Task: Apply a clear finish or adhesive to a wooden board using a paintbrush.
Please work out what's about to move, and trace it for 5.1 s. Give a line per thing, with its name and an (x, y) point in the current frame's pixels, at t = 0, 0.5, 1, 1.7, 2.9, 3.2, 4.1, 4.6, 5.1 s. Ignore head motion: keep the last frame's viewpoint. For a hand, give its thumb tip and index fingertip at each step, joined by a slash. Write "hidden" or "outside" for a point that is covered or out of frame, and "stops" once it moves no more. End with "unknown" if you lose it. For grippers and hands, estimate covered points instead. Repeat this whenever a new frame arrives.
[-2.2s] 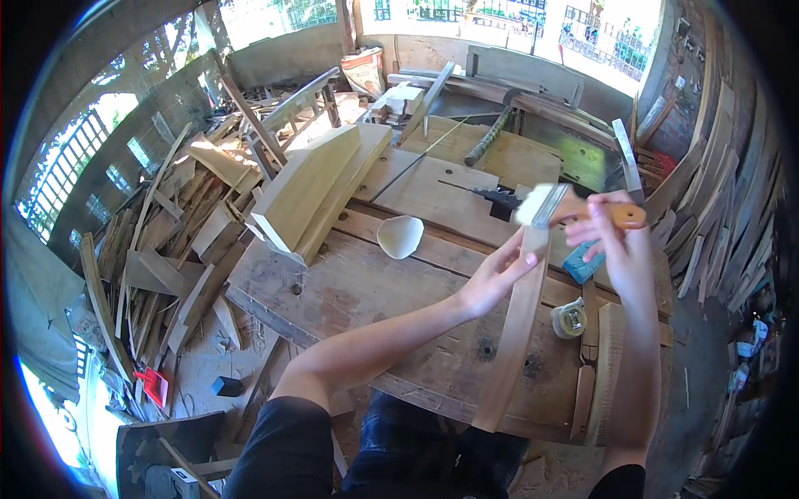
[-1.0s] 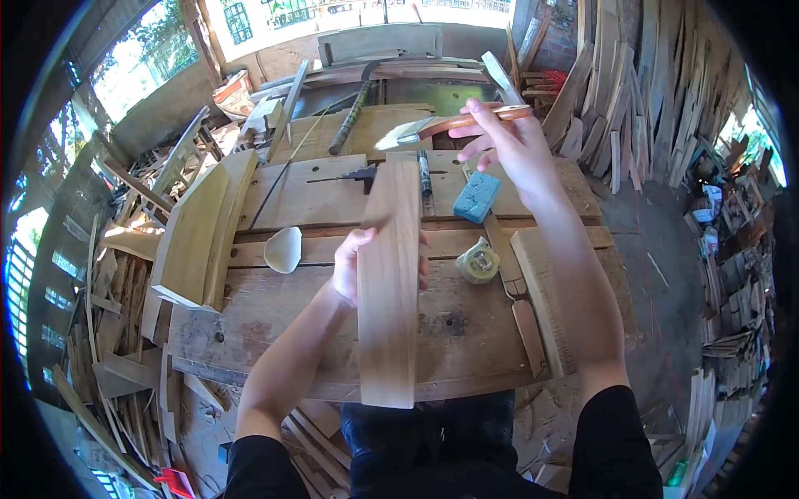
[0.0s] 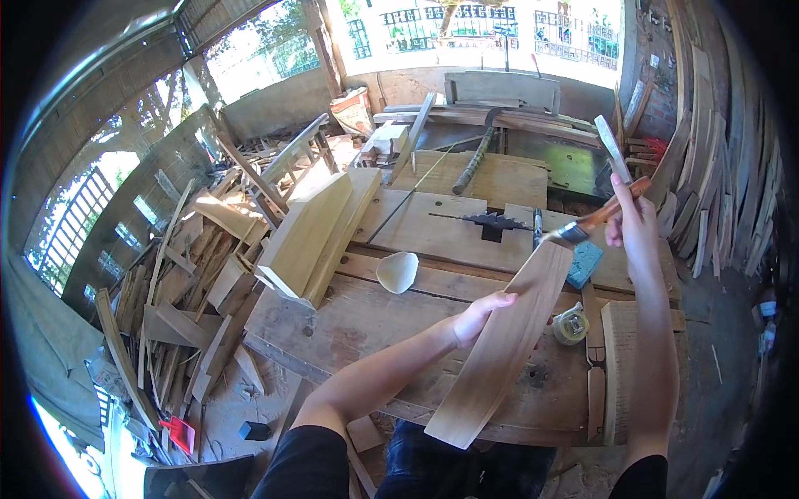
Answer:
wooden board: (507, 343) (505, 343) (504, 343) (503, 340) (505, 338) (498, 331) (497, 323) stops
paintbrush with wooden handle: (594, 220) (575, 211) (567, 212) (571, 211) (594, 219) (586, 206) (561, 235) (528, 284) (505, 340)
left hand: (513, 294)/(546, 313) (511, 291)/(545, 307) (511, 288)/(543, 306) (509, 285)/(541, 300) (508, 284)/(541, 297) (493, 263)/(534, 280) (466, 240)/(526, 260) stops
right hand: (615, 177)/(607, 208) (614, 177)/(600, 215) (606, 182)/(588, 213) (615, 178)/(596, 207) (623, 179)/(610, 206) (624, 175)/(606, 200) (559, 228)/(571, 241) (531, 303)/(543, 290) (513, 347)/(514, 340)

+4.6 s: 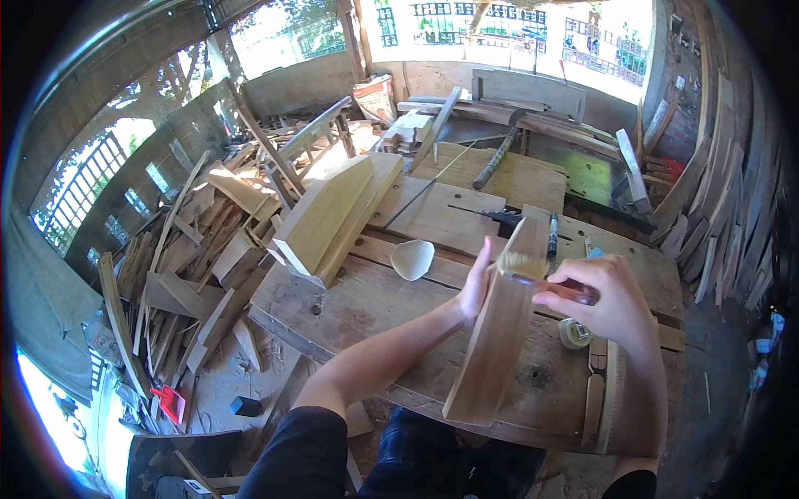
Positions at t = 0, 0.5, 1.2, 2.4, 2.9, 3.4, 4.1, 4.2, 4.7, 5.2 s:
wooden board: (502, 321) (500, 315) (501, 320) (497, 322) (499, 324) (501, 325) (502, 321) (501, 321) (514, 328) (522, 334)
paintbrush with wooden handle: (543, 283) (517, 336) (543, 259) (531, 290) (550, 229) (562, 240) (514, 331) (515, 329) (549, 237) (547, 257)
left hand: (483, 234)/(539, 260) (478, 233)/(536, 256) (478, 234)/(535, 258) (470, 232)/(538, 265) (472, 231)/(535, 256) (472, 231)/(536, 255) (477, 232)/(534, 257) (479, 232)/(534, 256) (513, 250)/(541, 263) (538, 279)/(521, 238)
right hand: (544, 302)/(556, 291) (525, 343)/(526, 336) (548, 265)/(557, 255) (548, 269)/(545, 272) (558, 244)/(562, 230) (571, 236)/(567, 234) (523, 323)/(519, 321) (526, 317)/(523, 317) (556, 253)/(555, 240) (555, 261)/(551, 252)

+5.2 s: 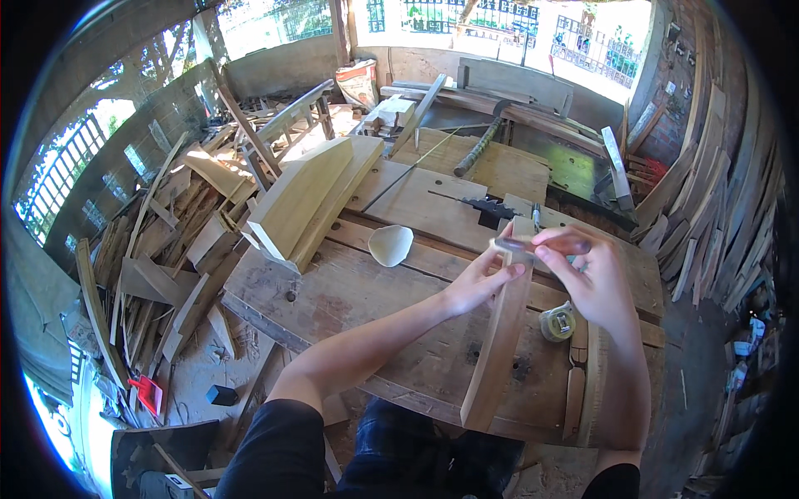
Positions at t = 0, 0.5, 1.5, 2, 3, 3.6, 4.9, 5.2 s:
wooden board: (503, 324) (508, 329) (475, 313) (488, 316) (461, 273) (469, 280) (463, 283) (463, 285)
paintbrush with wooden handle: (534, 247) (541, 219) (513, 284) (535, 234) (509, 325) (511, 259) (516, 241) (510, 283)
left hand: (521, 269)/(504, 227) (527, 295)/(520, 234) (464, 216)/(517, 246) (485, 230)/(515, 249) (436, 202)/(465, 214) (447, 209)/(474, 218) (433, 203)/(472, 227) (437, 204)/(471, 214)
right hand: (542, 251)/(538, 242) (553, 231)/(552, 215) (527, 278)/(523, 274) (535, 248)/(539, 229) (514, 324)/(510, 319) (523, 275)/(518, 257) (526, 264)/(516, 239) (524, 302)/(515, 285)

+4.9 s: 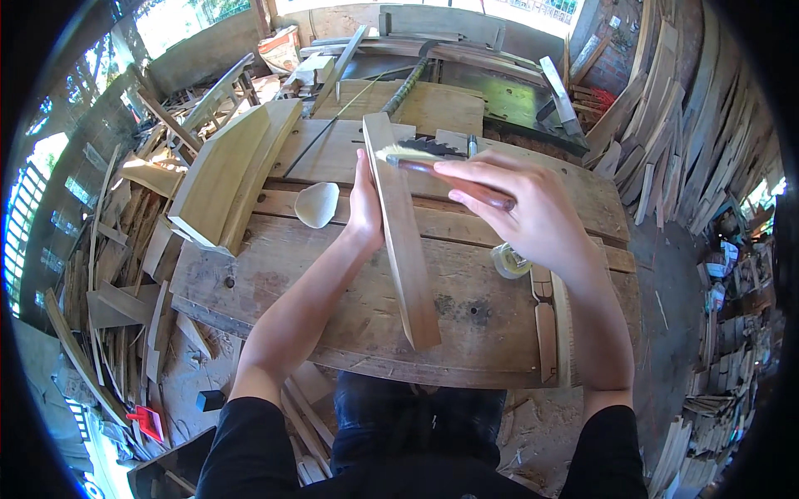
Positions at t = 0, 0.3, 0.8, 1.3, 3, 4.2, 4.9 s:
wooden board: (402, 230) (403, 233) (399, 230) (415, 230) (446, 235) (445, 241) (445, 244)
paintbrush with wooden handle: (443, 173) (444, 221) (447, 312) (462, 162) (485, 136) (471, 188) (480, 205)
left hand: (355, 151)/(402, 169) (359, 151)/(400, 156) (360, 150)/(397, 158) (380, 150)/(415, 157) (354, 158)/(411, 149) (360, 159)/(412, 151) (364, 158)/(417, 155)
right hand: (459, 197)/(443, 171) (464, 241)/(450, 223) (454, 306)/(454, 308) (476, 168)/(465, 157) (503, 131)/(500, 125) (490, 165)/(484, 173) (494, 189)/(491, 195)

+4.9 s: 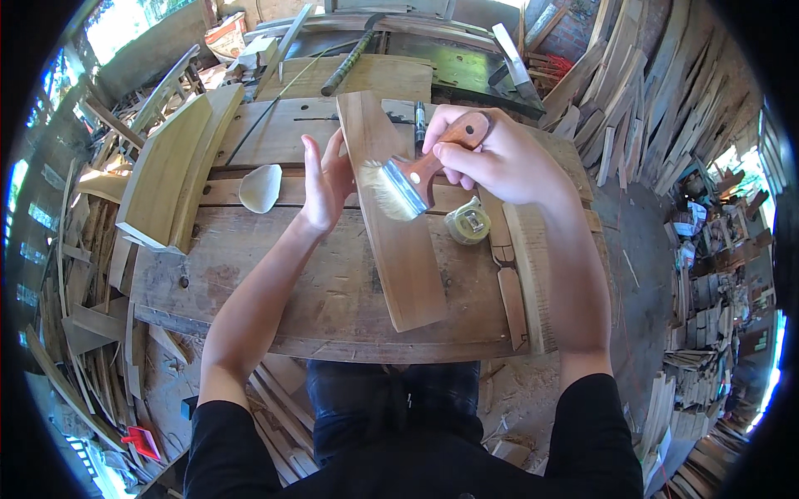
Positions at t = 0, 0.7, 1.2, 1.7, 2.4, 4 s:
wooden board: (395, 215) (375, 223) (360, 230) (349, 210) (349, 212) (339, 215)
paintbrush with wooden handle: (424, 168) (424, 152) (360, 205) (364, 129) (366, 134) (369, 150)
left hand: (299, 132)/(359, 125) (286, 137)/(338, 136) (276, 131)/(329, 132) (284, 125)/(326, 128) (283, 126)/(327, 131) (276, 127)/(315, 133)
right hand: (438, 150)/(436, 157) (403, 160)/(427, 163) (341, 211)/(354, 201) (368, 154)/(382, 145) (373, 171)/(394, 163) (368, 188)/(382, 179)

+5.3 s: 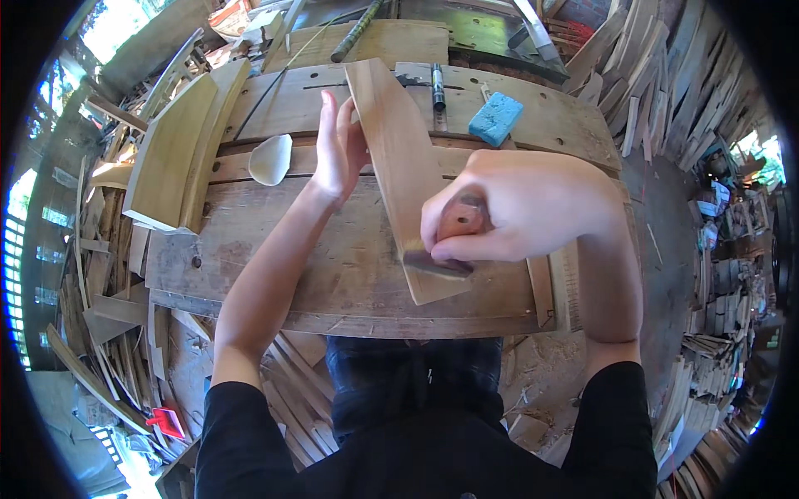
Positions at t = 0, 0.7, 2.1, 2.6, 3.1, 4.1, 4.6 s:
wooden board: (404, 178) (390, 171) (390, 163) (388, 144) (403, 151) (421, 185) (367, 166)
paintbrush with wooden handle: (449, 240) (439, 236) (449, 271) (447, 221) (419, 117) (423, 119) (488, 225)
left hand: (321, 91)/(373, 92) (348, 98)/(348, 95) (325, 88)/(359, 103) (319, 88)/(348, 101) (296, 86)/(334, 72) (310, 85)/(370, 81) (247, 88)/(302, 78)
right hand: (442, 240)/(460, 237) (449, 248)/(439, 239) (456, 287)/(460, 282) (470, 226)/(463, 220) (444, 128)/(435, 116) (455, 110)/(441, 105) (495, 211)/(495, 209)

